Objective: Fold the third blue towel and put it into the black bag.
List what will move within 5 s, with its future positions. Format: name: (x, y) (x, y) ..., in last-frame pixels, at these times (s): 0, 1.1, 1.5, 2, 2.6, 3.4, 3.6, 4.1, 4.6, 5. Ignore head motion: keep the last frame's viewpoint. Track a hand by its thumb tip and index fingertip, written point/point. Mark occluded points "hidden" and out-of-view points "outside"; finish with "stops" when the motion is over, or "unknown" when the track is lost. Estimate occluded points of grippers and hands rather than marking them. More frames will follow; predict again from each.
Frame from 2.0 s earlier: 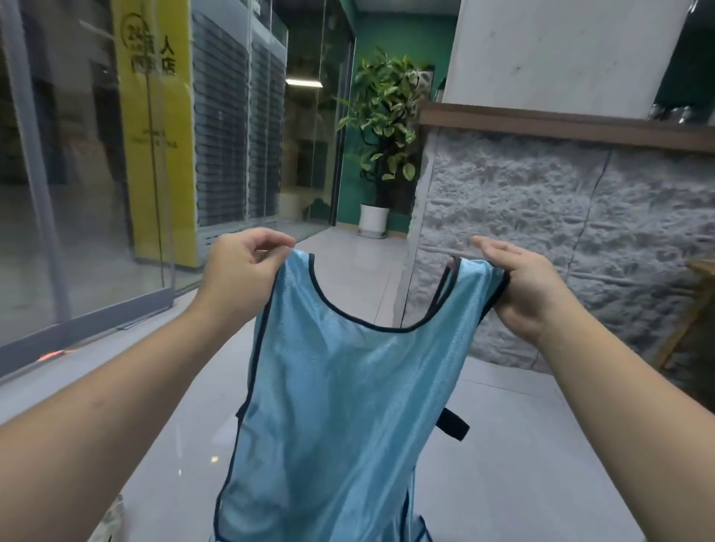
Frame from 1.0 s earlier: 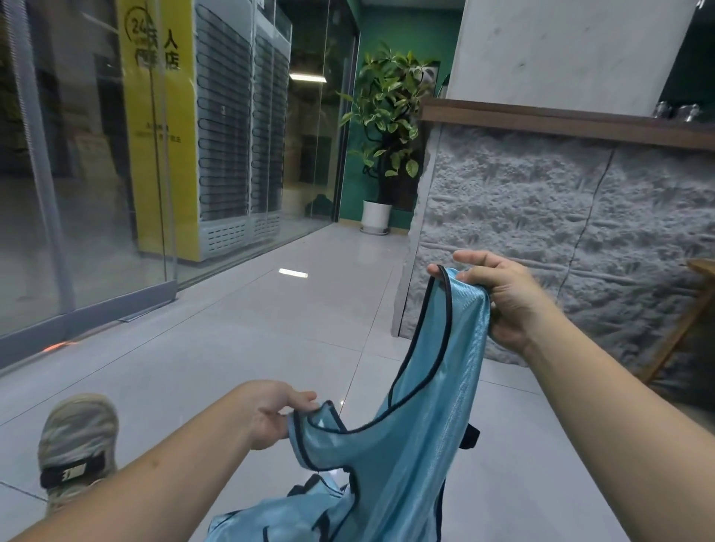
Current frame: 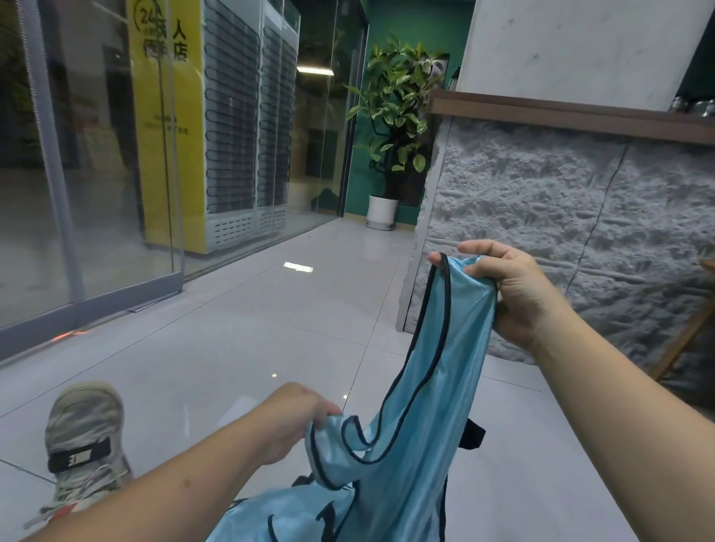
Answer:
light blue satin vest with black trim: (416, 441) (364, 436) (365, 416) (357, 420) (356, 429) (353, 432) (354, 432) (383, 397) (363, 358) (348, 390)
left hand: (316, 435)/(341, 425) (305, 298)/(305, 290) (273, 255)/(282, 253) (290, 269)/(276, 278) (315, 301)/(294, 312) (351, 330)/(378, 317) (348, 326)/(388, 304) (364, 375)/(359, 352) (348, 315)/(350, 295) (349, 342)/(349, 318)
right hand: (461, 278)/(460, 251) (442, 283)/(444, 289) (482, 257)/(491, 275) (481, 270)/(493, 294) (436, 288)/(446, 310) (362, 317)/(363, 322) (364, 329)/(365, 322) (429, 289)/(408, 275) (486, 243)/(460, 230) (480, 251)/(453, 240)

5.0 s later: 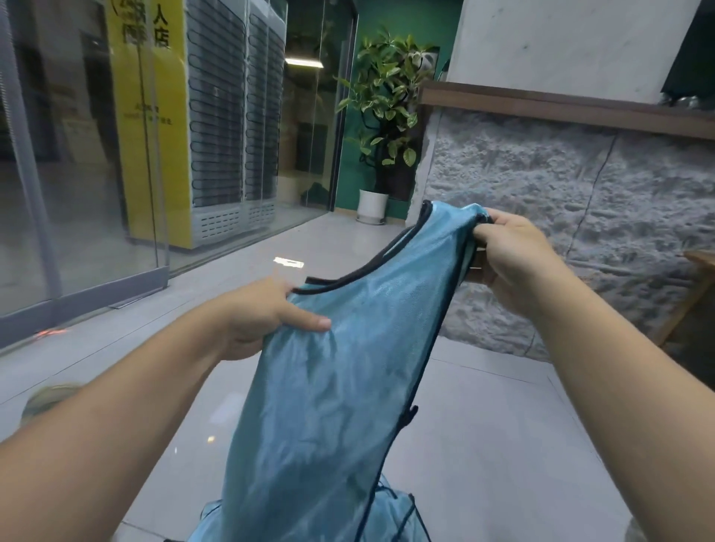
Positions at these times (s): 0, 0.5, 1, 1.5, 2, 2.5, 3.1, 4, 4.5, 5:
light blue satin vest with black trim: (335, 386) (324, 404) (331, 403) (356, 401) (345, 399) (349, 420) (347, 367) (338, 404) (342, 392) (358, 387)
left hand: (335, 336)/(336, 311) (338, 308)/(347, 334) (298, 254)/(332, 282) (310, 273)/(335, 303) (318, 312)/(308, 290) (316, 344)/(322, 337) (320, 300)/(324, 302) (299, 279)/(326, 294) (330, 334)/(340, 345) (309, 325)/(291, 318)
right hand: (471, 241)/(443, 229) (428, 288)/(410, 288) (370, 330)/(338, 359) (383, 321)/(371, 322) (392, 313)/(400, 293) (394, 331)/(401, 286) (399, 298)/(384, 281) (400, 292)/(389, 308) (391, 326)/(392, 310) (396, 332)/(387, 316)

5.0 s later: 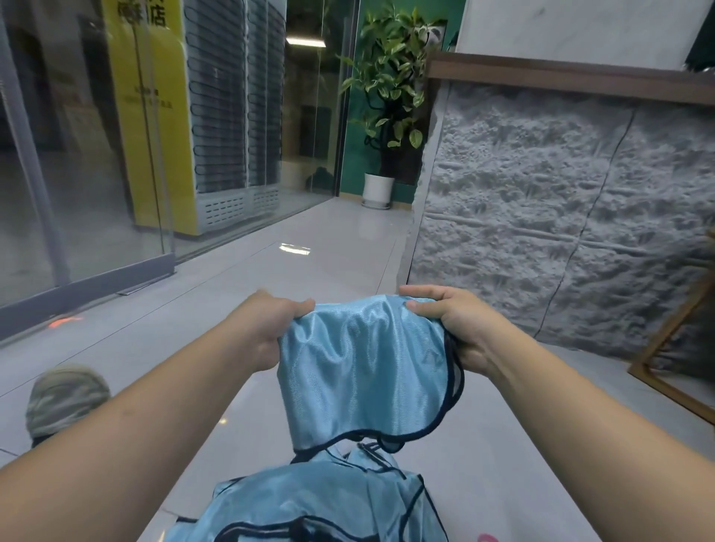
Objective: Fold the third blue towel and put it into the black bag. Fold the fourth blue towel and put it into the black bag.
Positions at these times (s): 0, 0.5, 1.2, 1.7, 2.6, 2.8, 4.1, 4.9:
light blue satin vest with black trim: (366, 369) (354, 396) (357, 375) (352, 539) outside outside outside outside
left hand: (315, 307)/(296, 300) (328, 366)/(328, 356) (310, 333)/(315, 329) (302, 489)/(314, 479) outside outside outside (248, 507)/(262, 496)
right hand: (405, 313)/(395, 297) (414, 374)/(393, 354) (416, 348)/(405, 340) (416, 484)/(414, 472) outside outside outside (334, 530)/(334, 493)

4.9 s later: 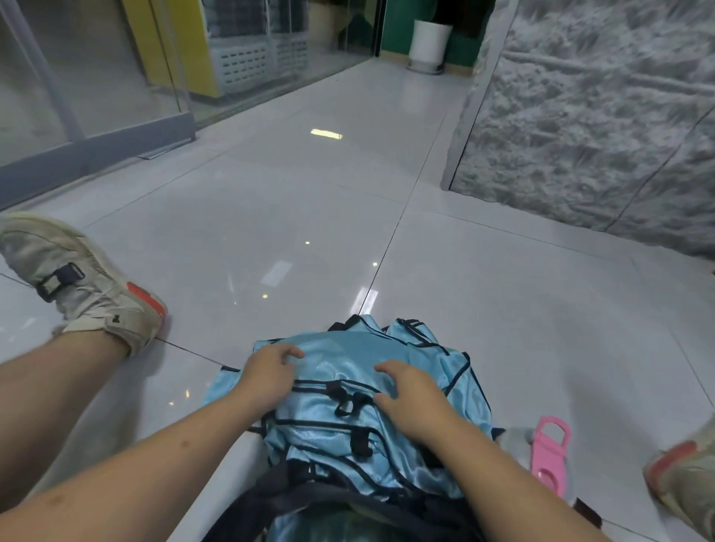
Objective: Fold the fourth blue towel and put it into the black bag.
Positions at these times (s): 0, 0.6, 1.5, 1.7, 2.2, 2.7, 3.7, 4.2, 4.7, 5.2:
light blue satin vest with black trim: (337, 360) (334, 355) (328, 365) (345, 366) (358, 358) (364, 361) (408, 251) (397, 334) (382, 346) (379, 348)
left hand: (287, 364)/(301, 355) (291, 338)/(267, 345) (318, 318)/(341, 303) (317, 308)/(336, 297) (305, 377)/(296, 366) (259, 350)/(280, 350) (323, 4)/outside (380, 173)/(426, 173) (339, 133)/(383, 127) (316, 134)/(358, 125)
right hand: (376, 392)/(376, 360) (394, 374)/(391, 380) (343, 364)/(321, 304) (377, 338)/(351, 323) (413, 282)/(403, 287) (457, 294)/(445, 277) (590, 31)/(589, 110) (487, 189)/(463, 203) (396, 387)/(411, 366) (375, 442)/(393, 415)

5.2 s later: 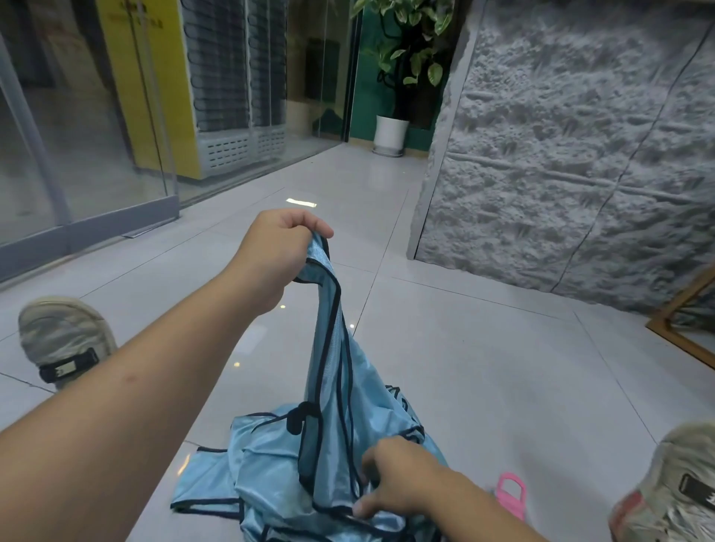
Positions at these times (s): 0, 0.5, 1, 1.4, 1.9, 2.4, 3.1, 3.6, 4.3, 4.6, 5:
light blue satin vest with black trim: (352, 419) (345, 413) (353, 397) (341, 435) (347, 415) (345, 409) (375, 402) (374, 399) (390, 414) (371, 403) (371, 402)
left hand: (296, 244)/(329, 239) (282, 242)/(312, 235) (286, 300)/(269, 297) (318, 338)/(307, 327) (369, 313)/(362, 314) (365, 267)/(380, 308) (343, 411)/(351, 408) (328, 373)/(317, 382) (369, 437)/(349, 417) (325, 388)/(320, 386) (324, 372)/(322, 364)
right hand: (352, 516)/(369, 487) (380, 412)/(383, 417) (447, 305)/(473, 317) (389, 325)/(408, 332) (368, 313)/(356, 327) (373, 340)/(384, 319) (429, 321)/(417, 312) (453, 318)/(440, 310) (442, 315)/(427, 306) (458, 317)/(444, 307) (465, 335)/(452, 332)

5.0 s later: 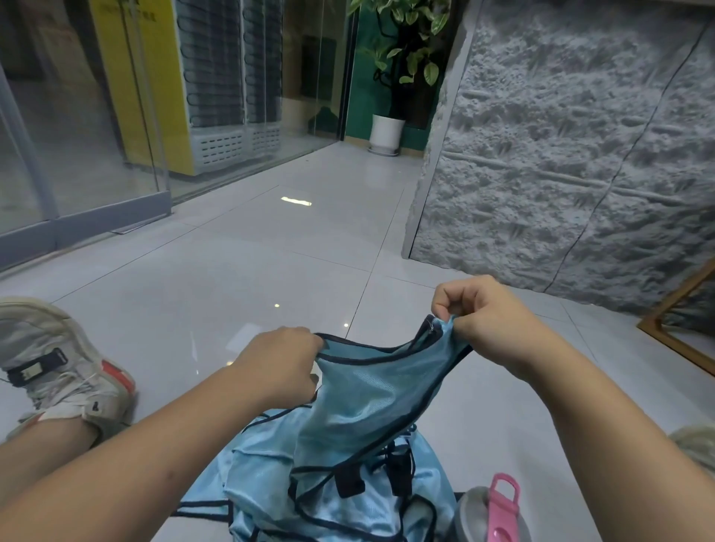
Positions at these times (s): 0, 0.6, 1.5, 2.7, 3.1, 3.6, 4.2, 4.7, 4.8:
light blue satin vest with black trim: (363, 402) (370, 444) (389, 475) (394, 440) (403, 429) (379, 360) (358, 259) (354, 277) (345, 287)
left hand: (316, 371)/(314, 364) (342, 425)/(339, 382) (362, 413)/(346, 435) (352, 438)/(353, 423) (359, 440)/(370, 411) (343, 334)/(333, 315) (344, 205)/(341, 190) (327, 186)/(354, 204) (337, 197)/(363, 213)
right hand: (460, 333)/(446, 331) (450, 391)/(436, 395) (472, 431)/(453, 440) (499, 394)/(468, 398) (489, 356)/(464, 357) (526, 280)/(485, 264) (539, 60)/(518, 41) (488, 59)/(496, 50) (471, 104)/(478, 98)

